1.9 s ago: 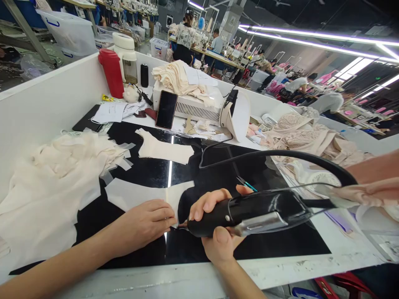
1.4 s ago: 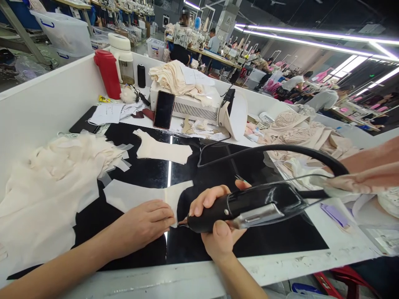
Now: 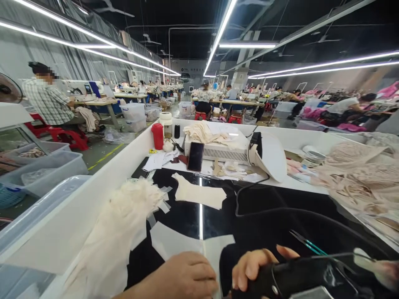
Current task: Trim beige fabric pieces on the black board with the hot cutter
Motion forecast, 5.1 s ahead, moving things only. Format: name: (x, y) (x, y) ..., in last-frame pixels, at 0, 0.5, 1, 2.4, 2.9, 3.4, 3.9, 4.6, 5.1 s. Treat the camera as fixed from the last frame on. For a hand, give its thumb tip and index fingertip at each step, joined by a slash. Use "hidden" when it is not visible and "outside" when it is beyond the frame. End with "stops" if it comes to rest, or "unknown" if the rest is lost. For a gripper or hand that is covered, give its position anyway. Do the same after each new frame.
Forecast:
black hot cutter: (305, 281) hidden hidden (317, 250) (322, 254) (326, 259) (322, 258) (327, 271) (311, 262)
beige fabric piece with tape tabs: (190, 251) (188, 256) (188, 269) (176, 268) stops
left hand: outside/(220, 292) outside outside (228, 284)/(231, 275) (227, 283)/(231, 276) (226, 282)/(230, 277) (223, 282)/(228, 278) (209, 276)/(224, 283) (209, 276)/(222, 282)

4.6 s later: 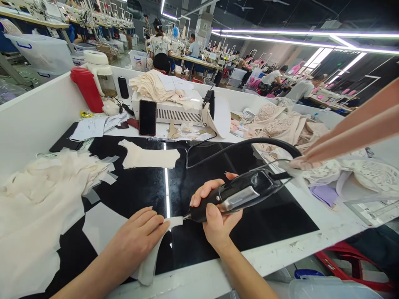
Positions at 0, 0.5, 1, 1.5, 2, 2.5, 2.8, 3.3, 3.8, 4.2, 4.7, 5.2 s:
black hot cutter: (236, 194) (227, 191) (216, 189) (224, 189) (222, 199) (227, 199) (230, 199) (228, 197) (232, 205) (237, 216) (240, 230) (243, 243)
left hand: (157, 226)/(171, 225) (158, 225)/(170, 225) (158, 225)/(170, 224) (158, 225)/(169, 223) (159, 226)/(170, 224) (157, 225)/(169, 223) (148, 231)/(167, 223) (142, 241)/(163, 233) (131, 249)/(157, 227) (130, 244)/(157, 226) (155, 248)/(162, 230) (161, 261)/(165, 233)
right hand: (207, 200)/(227, 177) (204, 197)/(222, 173) (193, 193)/(211, 171) (201, 192)/(220, 171) (198, 209)/(216, 181) (205, 205)/(223, 179) (205, 207)/(225, 181) (201, 204)/(222, 179) (200, 209)/(224, 185) (197, 219)/(226, 196) (196, 229)/(226, 207) (195, 244)/(226, 213)

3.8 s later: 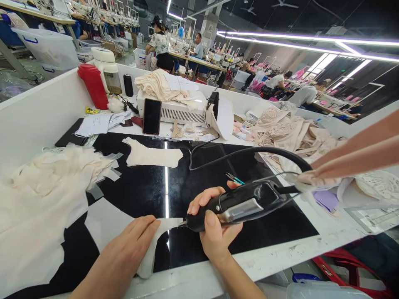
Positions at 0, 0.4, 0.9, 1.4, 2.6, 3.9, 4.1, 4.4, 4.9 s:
black hot cutter: (237, 205) (242, 216) (246, 230) (248, 242) (229, 222) (211, 215) (211, 219) (212, 217) hidden
left hand: (133, 245)/(159, 225) (132, 240)/(159, 224) (158, 245)/(164, 227) (162, 259)/(166, 231) (157, 265)/(164, 237) (143, 239)/(159, 235) (135, 242)/(159, 231) (125, 248)/(154, 235) (118, 250)/(150, 240)
right hand: (204, 208)/(230, 185) (202, 217)/(231, 196) (201, 227)/(232, 206) (200, 241)/(231, 213) (196, 223)/(221, 197) (179, 217)/(204, 192) (179, 219)/(203, 195) (176, 221)/(202, 195) unknown

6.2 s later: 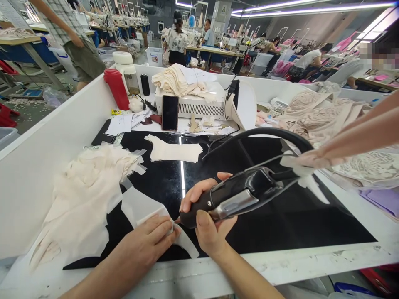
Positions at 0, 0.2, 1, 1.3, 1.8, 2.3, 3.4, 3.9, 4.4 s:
black hot cutter: (231, 196) (229, 195) (229, 197) (227, 196) (226, 196) (224, 197) hidden hidden (261, 186)
left hand: (167, 238)/(181, 231) (167, 239)/(182, 231) (168, 239)/(180, 232) (164, 242)/(179, 232) (163, 242)/(179, 233) (157, 241)/(179, 233) unknown

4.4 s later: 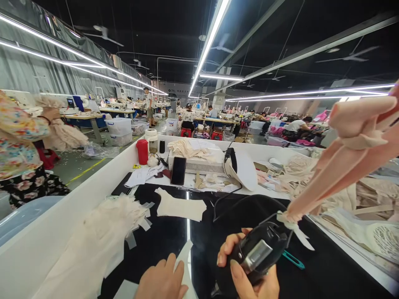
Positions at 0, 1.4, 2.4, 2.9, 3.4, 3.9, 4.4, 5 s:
black hot cutter: (254, 255) (271, 283) (255, 265) (250, 260) (244, 258) (247, 267) (238, 256) (233, 247)
beige fabric piece with tape tabs: hidden (160, 298) outside outside outside outside outside outside
right hand: (235, 253)/(243, 235) (234, 289)/(248, 254) (224, 264)/(237, 241) (221, 258)/(234, 239) (214, 258)/(228, 238) (214, 270)/(229, 244) (210, 257)/(223, 236) (206, 248)/(219, 231)

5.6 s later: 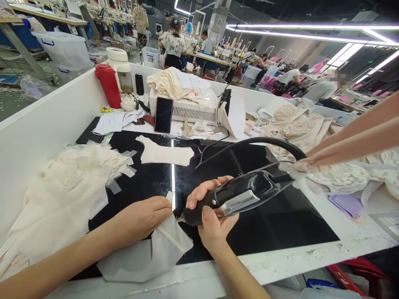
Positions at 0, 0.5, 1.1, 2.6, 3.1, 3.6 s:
black hot cutter: (231, 197) (231, 197) (221, 188) (233, 168) (271, 168) hidden
beige fabric piece with tape tabs: (153, 252) (152, 252) (151, 252) hidden hidden (170, 194)
left hand: (161, 214)/(171, 220) (160, 226)/(172, 221) (158, 228)/(172, 221) unknown
right hand: (201, 205)/(220, 180) (201, 207)/(220, 182) (191, 190)/(212, 182) (218, 180)/(222, 164) (213, 194)/(206, 196) (175, 184)/(166, 194)

